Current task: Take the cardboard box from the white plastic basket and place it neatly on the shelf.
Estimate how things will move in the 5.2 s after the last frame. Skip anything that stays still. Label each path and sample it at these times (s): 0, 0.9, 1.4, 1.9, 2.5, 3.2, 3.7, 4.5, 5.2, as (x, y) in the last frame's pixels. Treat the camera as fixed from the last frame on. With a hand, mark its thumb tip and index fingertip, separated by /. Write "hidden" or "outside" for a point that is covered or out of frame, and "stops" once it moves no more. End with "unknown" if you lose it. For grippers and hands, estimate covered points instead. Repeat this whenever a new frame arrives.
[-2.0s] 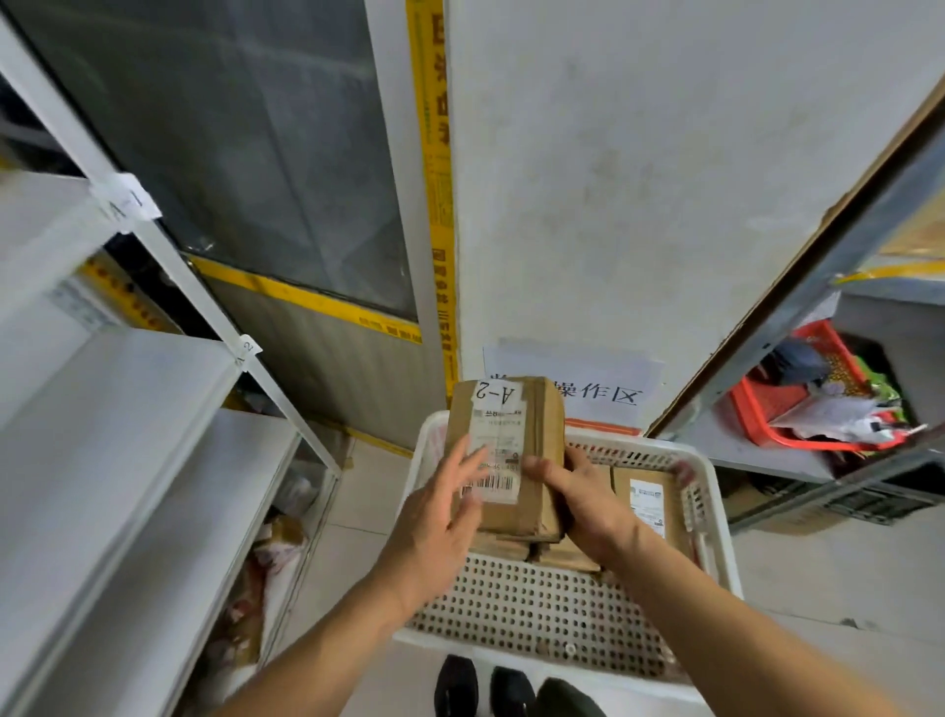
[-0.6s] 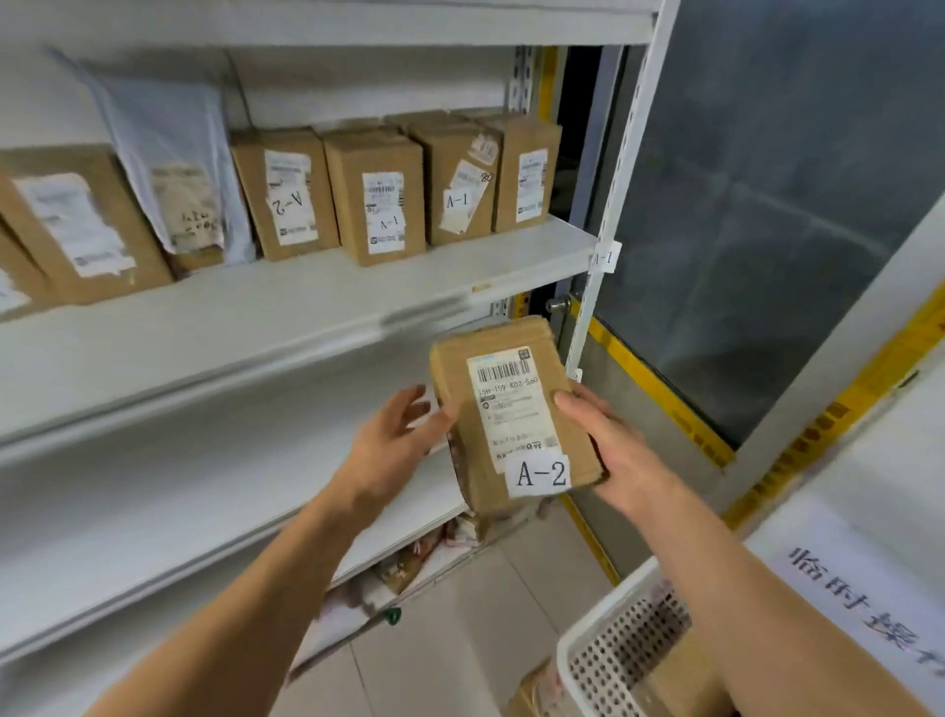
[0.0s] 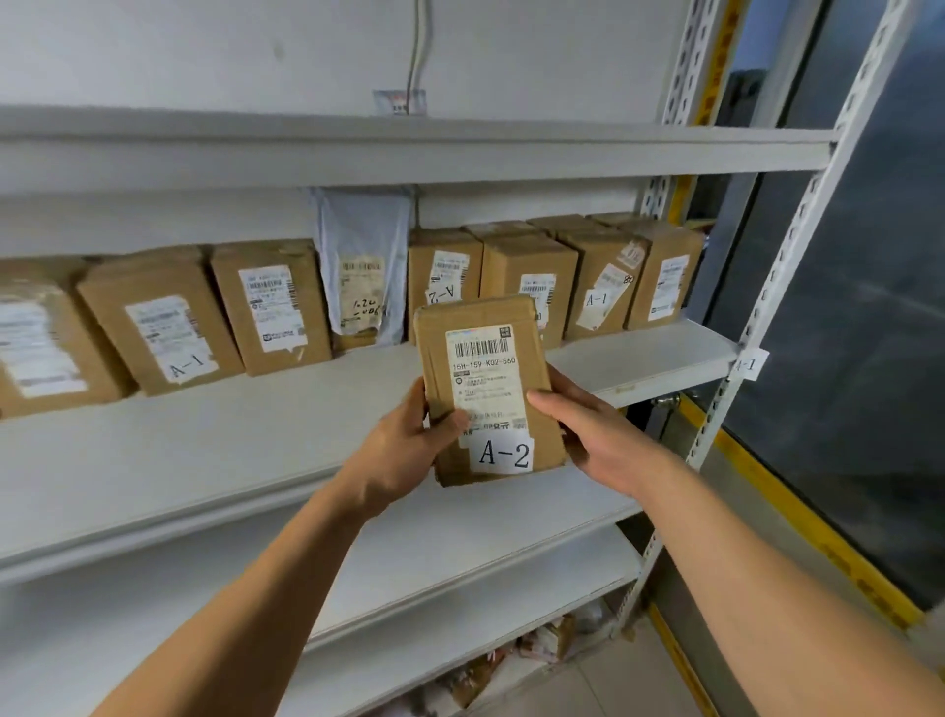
cardboard box with cream label and A-2 tag: (487, 389) (448, 322) (450, 316) (448, 316) (458, 318) stops
left hand: (461, 410)/(457, 378) (442, 350)/(426, 291) (439, 342)/(428, 289) (435, 340)/(416, 301) (491, 402)/(492, 389) outside outside outside outside
right hand: (529, 396)/(522, 356) (481, 333)/(483, 309) (489, 328)/(488, 308) (482, 332)/(492, 306) (580, 429)/(578, 411) outside outside outside outside

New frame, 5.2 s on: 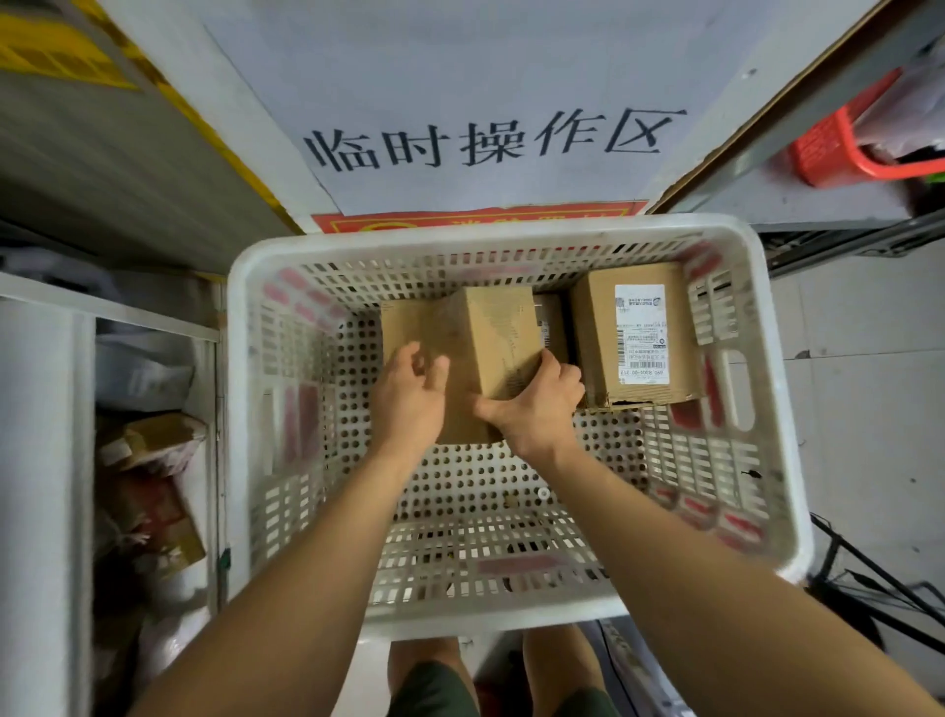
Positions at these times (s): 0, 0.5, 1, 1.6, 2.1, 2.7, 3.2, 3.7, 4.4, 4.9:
taped cardboard box with white label: (484, 359) (421, 359) (435, 390) outside hidden hidden hidden hidden hidden hidden
left hand: (445, 353)/(416, 339) (480, 347)/(394, 343) (414, 368)/(404, 347) unknown
right hand: (466, 398)/(545, 357) (437, 439)/(455, 374) (466, 391)/(483, 357) (382, 533)/(310, 369) unknown

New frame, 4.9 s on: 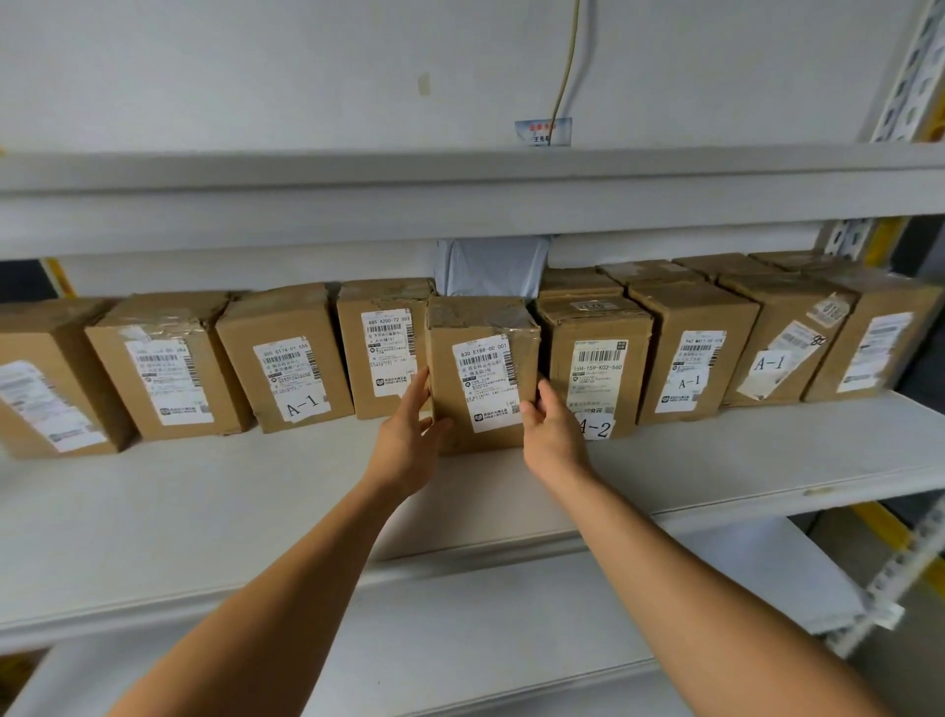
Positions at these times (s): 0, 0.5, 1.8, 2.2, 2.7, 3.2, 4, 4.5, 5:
left hand: (443, 426)/(429, 367) (474, 466)/(477, 449) unknown
right hand: (522, 400)/(534, 378) (578, 465)/(571, 440) unknown

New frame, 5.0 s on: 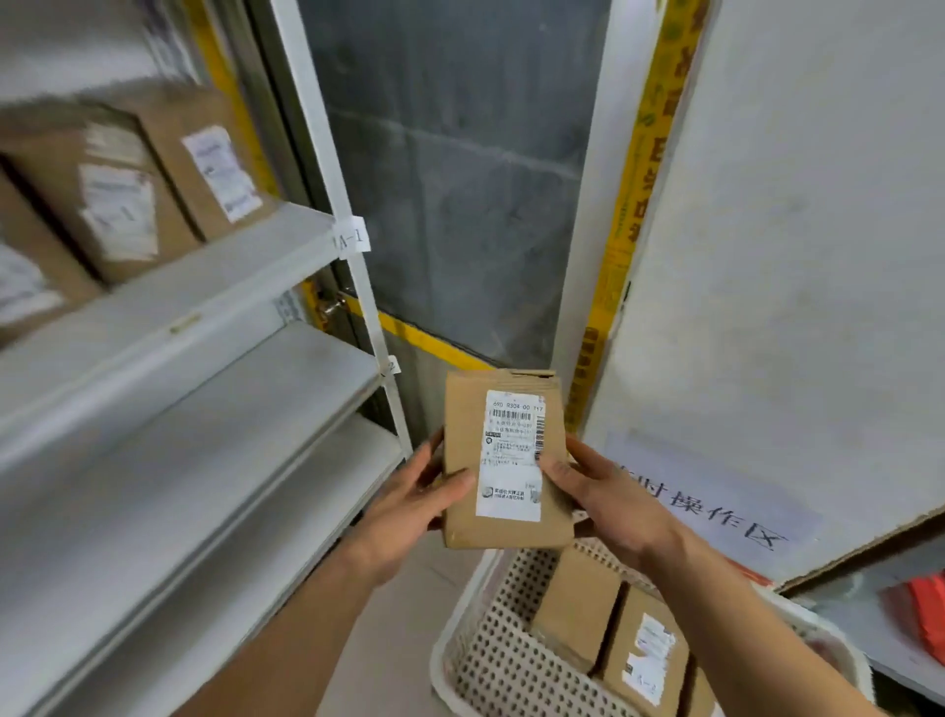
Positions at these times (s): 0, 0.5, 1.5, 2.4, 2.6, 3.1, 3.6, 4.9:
cardboard box with torn top edge: (506, 460) (214, 435) outside outside outside outside outside outside
left hand: (474, 477)/(455, 425) (138, 490)/(114, 425) unknown
right hand: (547, 451)/(539, 426) (262, 429)/(270, 369) outside outside outside outside outside (577, 643)/(597, 631)

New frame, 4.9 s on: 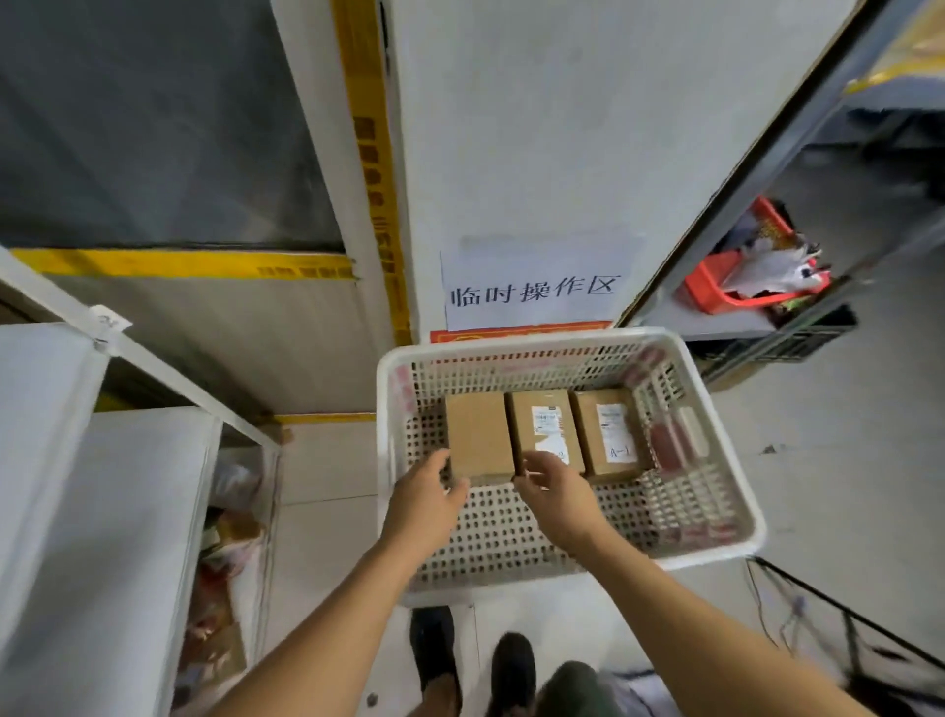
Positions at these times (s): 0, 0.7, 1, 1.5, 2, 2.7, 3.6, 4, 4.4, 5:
plain cardboard box with white label: (478, 435) (478, 427) (475, 432) (486, 437) (490, 409) (472, 369) outside hidden hidden hidden
left hand: (464, 473)/(452, 447) (466, 441)/(437, 437) (462, 440)/(440, 439) (476, 449)/(442, 438) (509, 440)/(424, 398) (432, 405)/(387, 340) outside unknown
right hand: (516, 472)/(525, 449) (495, 448)/(510, 425) (488, 444)/(501, 432) (502, 455)/(501, 454) (508, 439)/(524, 405) (499, 393)/(506, 359) outside unknown

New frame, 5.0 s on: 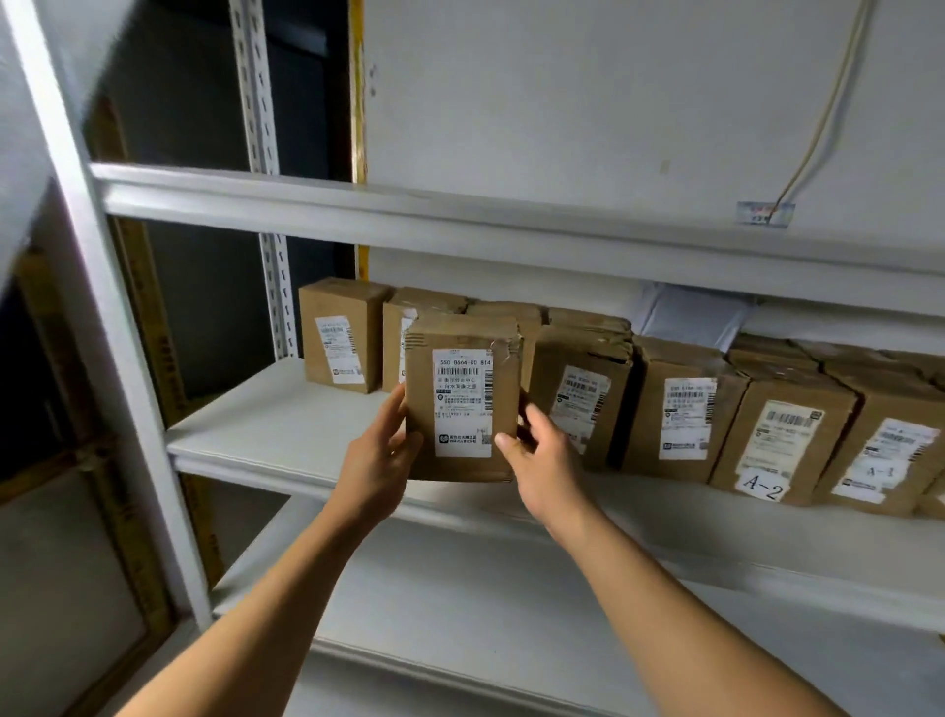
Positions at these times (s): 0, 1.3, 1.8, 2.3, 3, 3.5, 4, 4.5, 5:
plain cardboard box with white label: (464, 396) (472, 378) (466, 375) (466, 375) hidden hidden hidden hidden hidden
left hand: (413, 434)/(413, 375) (429, 406)/(432, 362) (424, 415)/(422, 398) (671, 559)/(676, 533) outside unknown
right hand: (500, 434)/(513, 402) (501, 411)/(518, 398) (504, 439)/(516, 419) (800, 636)/(799, 600) outside unknown

